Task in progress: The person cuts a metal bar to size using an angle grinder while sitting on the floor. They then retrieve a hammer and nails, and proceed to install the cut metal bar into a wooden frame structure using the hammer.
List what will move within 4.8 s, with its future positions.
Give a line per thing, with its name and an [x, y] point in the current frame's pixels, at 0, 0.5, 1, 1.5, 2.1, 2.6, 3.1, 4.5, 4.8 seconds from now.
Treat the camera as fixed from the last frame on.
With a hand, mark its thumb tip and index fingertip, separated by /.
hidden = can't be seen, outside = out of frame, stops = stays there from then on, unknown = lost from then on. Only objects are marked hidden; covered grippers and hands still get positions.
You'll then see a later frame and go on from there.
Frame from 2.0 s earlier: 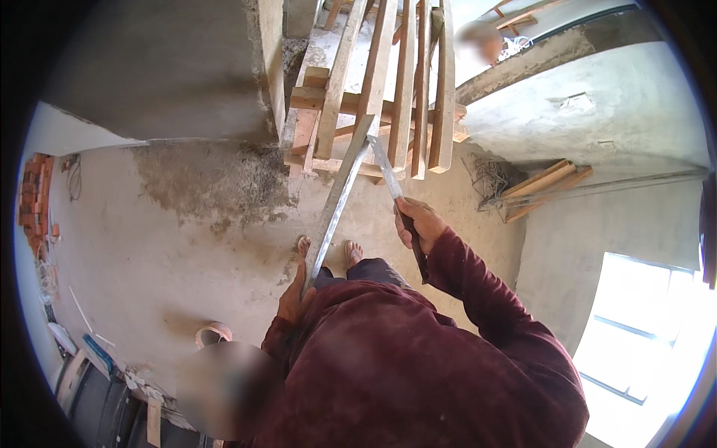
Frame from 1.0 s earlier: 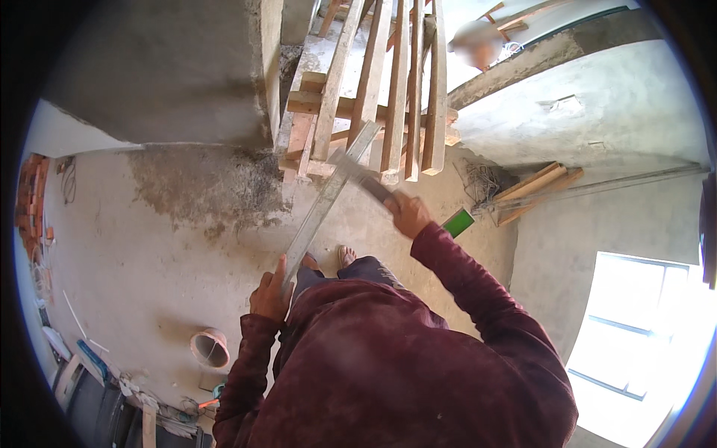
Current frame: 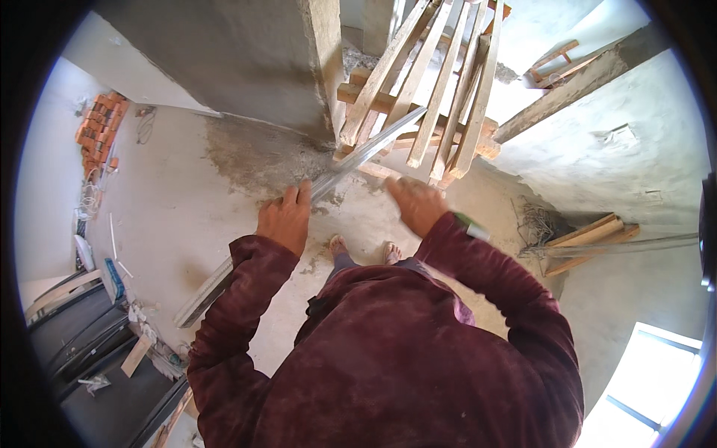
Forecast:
long gray metal bar: [319, 188] [234, 163] [176, 350] outside outside outside outside [231, 446] [238, 417]
steel try square with green handle: [398, 185] [448, 158] [310, 259] [293, 342] [284, 408] [291, 417] [297, 412] [220, 383] [223, 373]
left hand: [297, 213]/[305, 185] [266, 210]/[249, 190] [209, 313]/[189, 307] [258, 434]/[245, 434] outside outside outside [231, 430]/[231, 432] [242, 406]/[242, 407]
right hand: [412, 193]/[401, 179] [446, 172]/[439, 169] [340, 240]/[340, 229] [315, 355]/[298, 355] [298, 382]/[287, 366] [306, 387]/[301, 378] [317, 391]/[316, 383] [231, 382]/[228, 381] [234, 375]/[231, 373]

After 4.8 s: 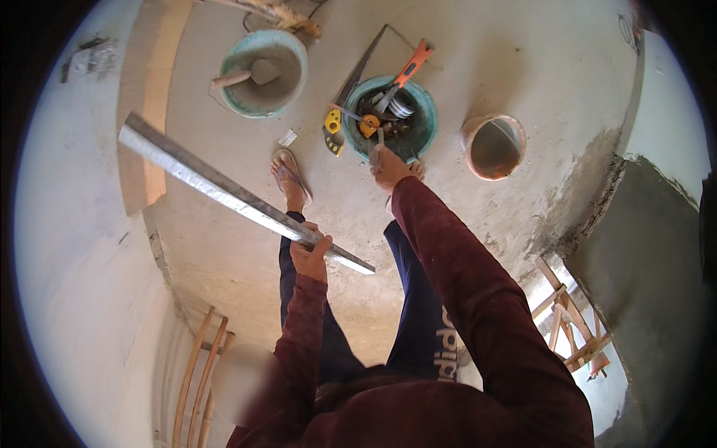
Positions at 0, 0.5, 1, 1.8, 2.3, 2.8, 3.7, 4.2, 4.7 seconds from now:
long gray metal bar: [260, 212] [250, 197] [251, 185] [258, 173] [267, 169] [273, 167] [257, 156] [263, 159] [273, 158]
steel try square with green handle: [380, 143] [353, 124] [343, 123] stops
claw hammer with orange handle: [401, 78] [401, 78] [410, 98] [389, 168] [387, 138] stops
dark gray spool: hidden hidden hidden [407, 111] [405, 107] [388, 143] hidden hidden hidden
spool of white wire: [399, 108] [399, 108] [399, 108] [399, 108] [399, 108] [399, 108] [412, 120] [375, 134] [366, 115]
left hand: [328, 239]/[315, 230] [316, 209]/[304, 201] [320, 201]/[308, 191] [318, 189]/[305, 175] [324, 192]/[312, 176] [328, 190]/[316, 175] stops
right hand: [374, 169]/[375, 157] [367, 147]/[369, 126] [414, 100]/[423, 97] [373, 190]/[386, 182] [389, 107]/[416, 103] [376, 151]/[395, 131] [400, 136]/[413, 120] [375, 158]/[386, 142] [394, 129]/[400, 126]

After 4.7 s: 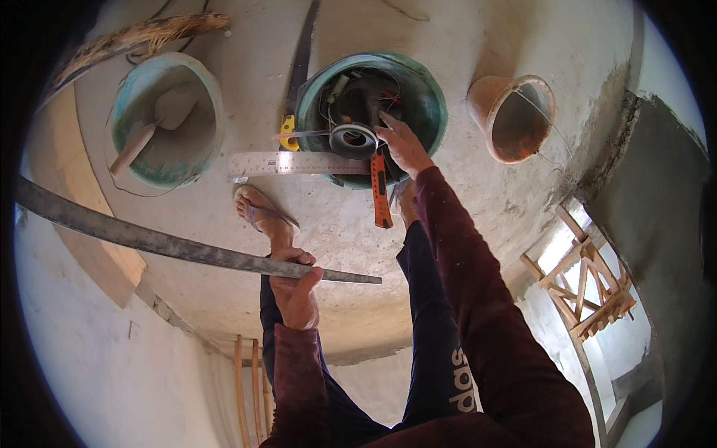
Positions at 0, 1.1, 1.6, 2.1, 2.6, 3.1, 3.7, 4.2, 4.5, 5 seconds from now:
long gray metal bar: [224, 259] [231, 256] [230, 266] [227, 262] [222, 265] [222, 263] [244, 253] [251, 238] [244, 240] [238, 246]
small metal nails: hidden hidden hidden hidden hidden hidden [329, 245] [338, 262] [331, 269] [320, 272]
left hand: [322, 271]/[297, 251] [323, 270]/[296, 248] [322, 276]/[297, 253] [320, 277]/[296, 252] [316, 280]/[292, 255] [319, 275]/[295, 254] [335, 256]/[310, 243] [339, 260]/[318, 250] [336, 265]/[310, 253] [325, 264]/[296, 250]
right hand: [380, 126]/[386, 112] [371, 120]/[368, 102] [391, 85]/[394, 80] [390, 94]/[388, 89] [386, 86]/[390, 82] [397, 88]/[398, 86] [338, 248]/[332, 227] [398, 94]/[395, 89] [387, 91]/[392, 87] [411, 98]/[407, 101]

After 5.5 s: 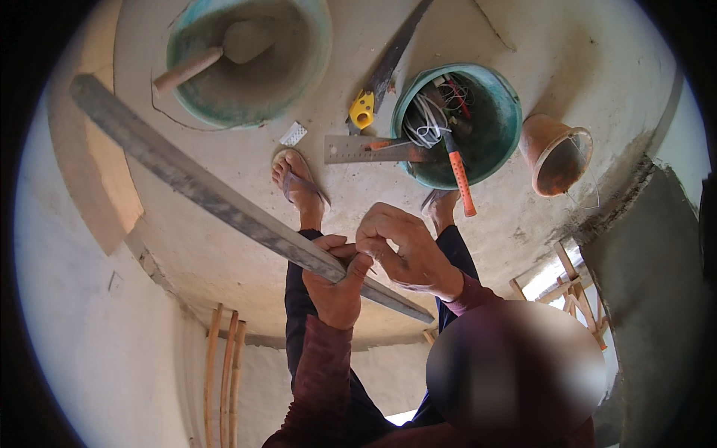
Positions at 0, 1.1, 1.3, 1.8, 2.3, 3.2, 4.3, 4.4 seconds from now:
long gray metal bar: [263, 227] [263, 240] [274, 247] [290, 258] [272, 289] [308, 289] [350, 268] [360, 264]
claw hammer with orange handle: [453, 155] [456, 151] [478, 162] [541, 191] [493, 221] [520, 257] [520, 282] [520, 283]
small metal nails: [361, 261] [343, 268] hidden hidden hidden hidden hidden hidden
left hand: [370, 258]/[342, 240] [346, 263]/[325, 253] [348, 262]/[327, 253] [367, 279]/[345, 270] [355, 299]/[328, 286] [378, 304]/[353, 287] [405, 309]/[391, 290] [412, 306]/[398, 288]
right hand: [368, 241]/[370, 240] [453, 152]/[459, 143] [474, 161]/[479, 155] [523, 191]/[526, 184] [495, 223]/[485, 215] [512, 253]/[512, 252] [513, 280]/[515, 278] [511, 282]/[514, 279]

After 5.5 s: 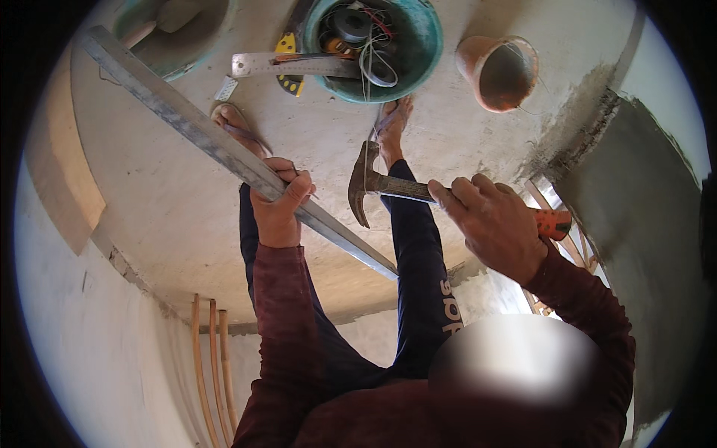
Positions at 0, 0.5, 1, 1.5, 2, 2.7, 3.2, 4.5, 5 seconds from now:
long gray metal bar: [247, 166] [224, 163] hidden [629, 413] [529, 364] [515, 354] [549, 343] [564, 307] [566, 282]
claw hammer with orange handle: [454, 198] [496, 170] [655, 290] [447, 319] [466, 368] [494, 358] [511, 347] [532, 322] [531, 317]
small metal nails: [305, 185] hidden hidden hidden hidden [504, 354] hidden hidden hidden
left hand: [308, 177]/[287, 165] [286, 173]/[266, 161] unknown
right hand: [464, 213]/[440, 183] [522, 182]/[520, 170] [621, 314]/[637, 317] [439, 328]/[430, 325] [473, 369]/[473, 364] [500, 356]/[498, 354] [514, 345]/[513, 344] [536, 320]/[535, 319] [533, 315]/[531, 314]

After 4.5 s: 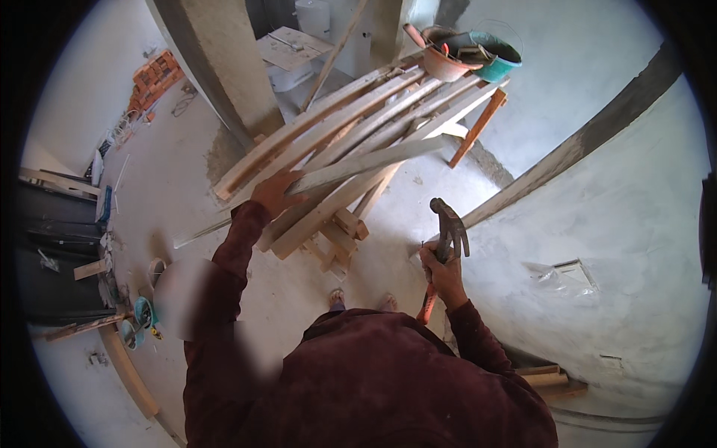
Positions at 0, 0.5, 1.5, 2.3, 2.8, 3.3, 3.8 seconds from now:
long gray metal bar: [314, 179] [302, 184] [292, 188] [275, 191] [278, 191] [293, 191] [292, 190]
claw hammer with orange handle: [439, 263] [438, 262] [415, 241] [397, 231] [394, 272] [422, 267] [434, 272]
left hand: [303, 199]/[301, 173] [296, 199]/[296, 179] [353, 225]/[354, 208] [275, 206]/[271, 209] [266, 212]/[264, 214] [334, 190]/[330, 188] [311, 195]/[307, 193]
right hand: [422, 251]/[422, 253] [421, 258]/[422, 261] [397, 232]/[399, 232] [377, 227]/[379, 227] [375, 273]/[375, 271] [404, 267]/[403, 260] [418, 269]/[417, 270]

